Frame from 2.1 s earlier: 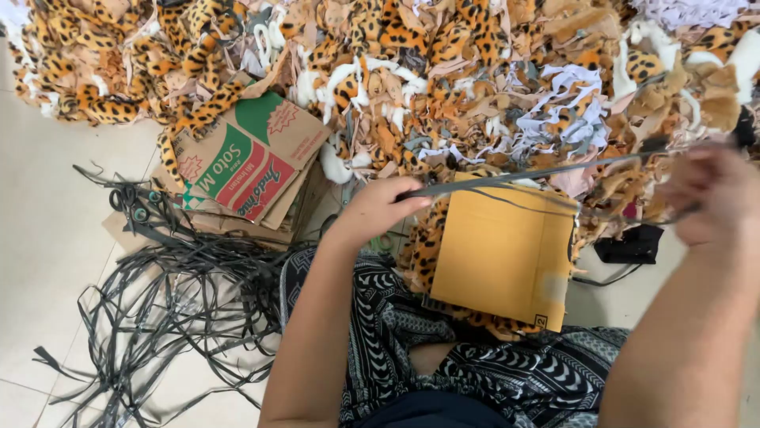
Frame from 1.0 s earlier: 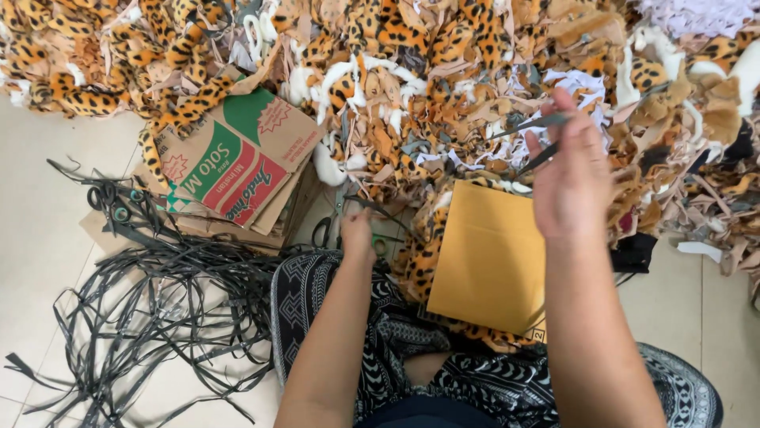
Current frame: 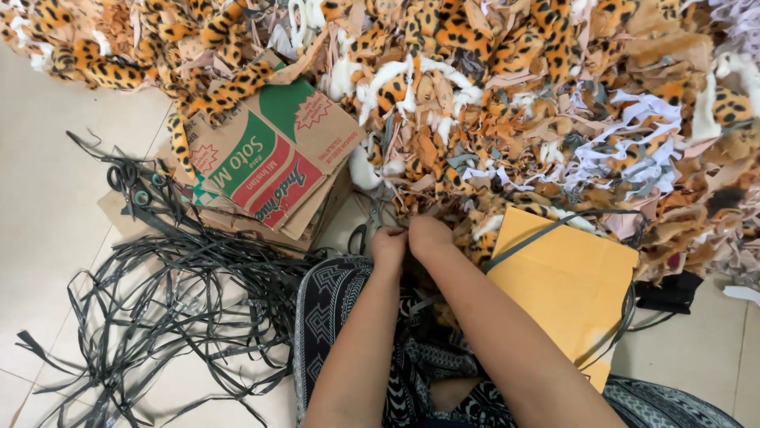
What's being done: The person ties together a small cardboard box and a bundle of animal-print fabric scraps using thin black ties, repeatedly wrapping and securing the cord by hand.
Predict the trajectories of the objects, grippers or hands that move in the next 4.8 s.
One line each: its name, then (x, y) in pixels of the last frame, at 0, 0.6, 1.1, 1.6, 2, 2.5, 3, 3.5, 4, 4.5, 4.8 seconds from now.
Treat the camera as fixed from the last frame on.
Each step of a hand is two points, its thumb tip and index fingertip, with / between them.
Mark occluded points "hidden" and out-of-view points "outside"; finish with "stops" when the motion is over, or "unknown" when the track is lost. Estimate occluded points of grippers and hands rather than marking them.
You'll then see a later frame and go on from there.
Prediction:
black plastic tie cord: (651, 323) (648, 324) (647, 325) (648, 327) (646, 327) (649, 325) (646, 316) (645, 317) (437, 236) (425, 237) (430, 240)
left hand: (407, 231)/(401, 230) (410, 233)/(404, 227) (414, 233)/(410, 230) (406, 224)/(417, 225) (410, 227)/(419, 230) (418, 226)/(425, 228) (410, 223)/(415, 207) (414, 220)/(394, 194) (433, 211)/(434, 212) (411, 208)/(417, 218) (416, 214)/(426, 222)
right hand: (413, 237)/(414, 238) (427, 234)/(424, 232) (453, 213)/(452, 213) (430, 230)/(428, 241) (417, 220)/(418, 214) (424, 230)/(427, 214) (418, 230)/(416, 213) (423, 224)/(424, 214) (435, 197)/(435, 191) (430, 222)/(431, 224) (421, 215)/(423, 211)

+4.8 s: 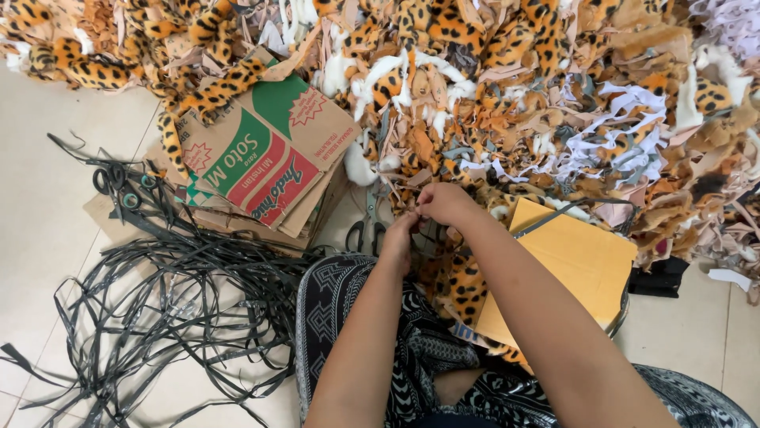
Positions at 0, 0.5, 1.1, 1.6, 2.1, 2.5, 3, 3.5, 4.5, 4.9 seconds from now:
left hand: (413, 210)/(423, 217) (417, 215)/(423, 227) (417, 219)/(422, 225) (409, 223)/(414, 228) (415, 220)/(422, 227) (419, 218)/(417, 220) (420, 224)/(419, 225) (409, 222)/(412, 221) (416, 217)/(416, 214) (416, 219)/(415, 217)
right hand: (419, 210)/(420, 206) (425, 222)/(421, 214) (423, 225)/(418, 215) (422, 218)/(418, 218) (422, 215)/(420, 223) (428, 216)/(424, 221) (424, 223)/(422, 225) (425, 216)/(417, 215) (425, 214)/(422, 211) (429, 216)/(427, 213)

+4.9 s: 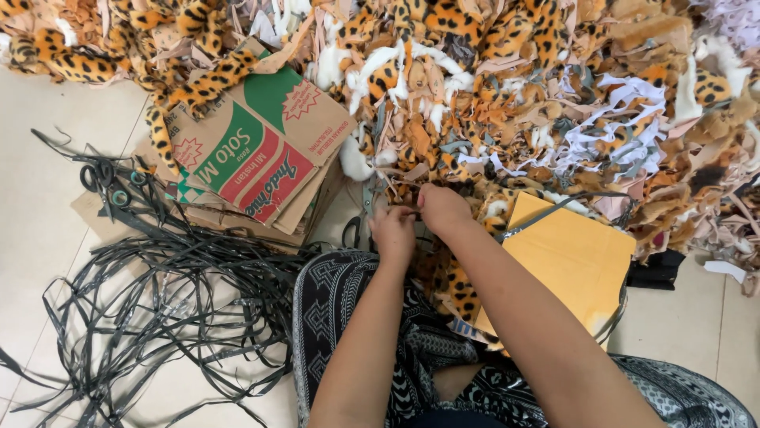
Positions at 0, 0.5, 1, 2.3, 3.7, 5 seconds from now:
black plastic tie cord: (538, 215) (537, 213) (538, 214) (502, 236) (533, 215) (627, 210)
black plastic tie cord: (422, 234) (419, 240) (420, 236) (432, 207) (562, 309) (658, 295)
left hand: (413, 215)/(412, 213) (412, 213)/(411, 213) (409, 210)/(410, 210) (410, 214)/(424, 221) (466, 184)/(467, 189) (596, 233)/(589, 234)
right hand: (426, 213)/(424, 209) (420, 210)/(419, 209) (417, 210)/(415, 208) (448, 170)/(439, 185) (563, 298)/(568, 295) (723, 286)/(701, 291)

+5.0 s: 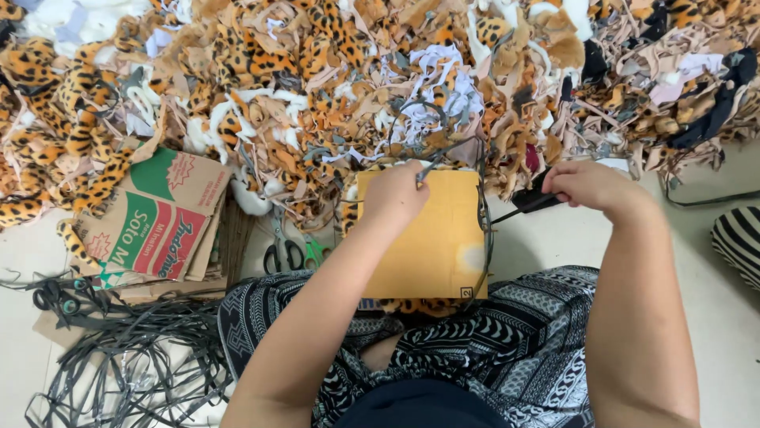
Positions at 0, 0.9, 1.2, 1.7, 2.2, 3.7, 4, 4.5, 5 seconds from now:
black plastic tie cord: (437, 155) (453, 214) (462, 214) (454, 212) (456, 212) (442, 205) (439, 208) (413, 208) (410, 196)
black plastic tie cord: (517, 213) (507, 190) (545, 177) (468, 209) (471, 199) (508, 212) (503, 211) (499, 211) (496, 204)
left hand: (422, 183)/(421, 185) (463, 203)/(463, 216) (456, 201)/(455, 209) (449, 205)/(449, 208) (442, 203)/(441, 208) (430, 234)/(413, 203) (424, 232)/(408, 202) (430, 234)/(421, 203) (409, 192)/(417, 199)
right hand: (556, 184)/(545, 195) (546, 167)/(541, 171) (629, 124)/(630, 48) (449, 220)/(436, 199) (489, 197)/(490, 196) (525, 184)/(522, 180) (548, 186)/(547, 180) (422, 202)/(417, 197) (412, 202)/(422, 193)

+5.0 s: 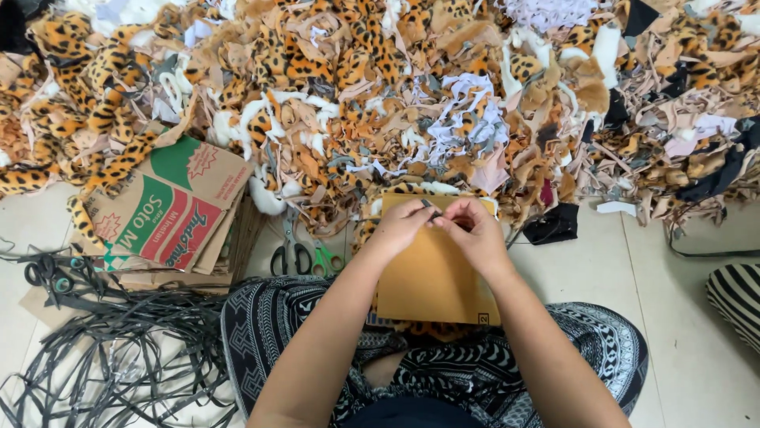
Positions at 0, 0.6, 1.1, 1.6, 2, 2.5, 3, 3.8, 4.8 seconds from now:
black plastic tie cord: (432, 214) (431, 218) (442, 225) (462, 230) (462, 230) (441, 229) (448, 240) (444, 238) (425, 218)
black plastic tie cord: (517, 232) (524, 231) (508, 276) (509, 269) (511, 276) (469, 158) (456, 158) (513, 144) (530, 190)
left hand: (432, 210)/(438, 217) (420, 225)/(421, 209) (425, 233)/(419, 235) (434, 233)/(427, 239) (449, 226)/(447, 227) (442, 228)/(436, 229) (428, 231)/(426, 229) (431, 231)/(429, 231) (418, 202)/(430, 197)
right hand: (433, 220)/(445, 212) (443, 221)/(439, 226) (467, 239)/(451, 220) (478, 214)/(480, 210) (466, 210)/(467, 203) (446, 263)/(449, 259) (496, 229)/(503, 221) (478, 193)/(470, 199) (422, 227)/(429, 229)

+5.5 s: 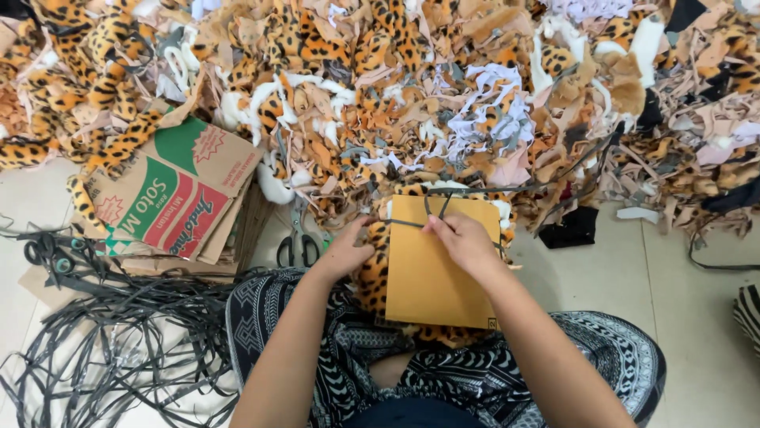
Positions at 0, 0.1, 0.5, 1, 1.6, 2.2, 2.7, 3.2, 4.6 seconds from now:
black plastic tie cord: (416, 225) (414, 224) (419, 229) (413, 241) (410, 232) (414, 235) (417, 233) (417, 233) (441, 230)
black plastic tie cord: (534, 184) (531, 188) (534, 189) (526, 190) (533, 186) (534, 188) (536, 190) (539, 187) (503, 183)
left hand: (372, 254)/(375, 221) (367, 252)/(372, 220) (394, 261)/(378, 238) (391, 258)/(368, 257) (379, 237)/(371, 241) (367, 266)/(365, 262) (381, 254)/(364, 239) (365, 252)/(361, 252) (455, 231)/(450, 232)
right hand: (428, 217)/(432, 237) (423, 219)/(431, 236) (433, 215)/(434, 234) (427, 217)/(428, 237) (425, 217)/(427, 237) (431, 215)/(430, 238) (431, 215)/(431, 237) (431, 218)/(431, 239) (452, 230)/(452, 203)

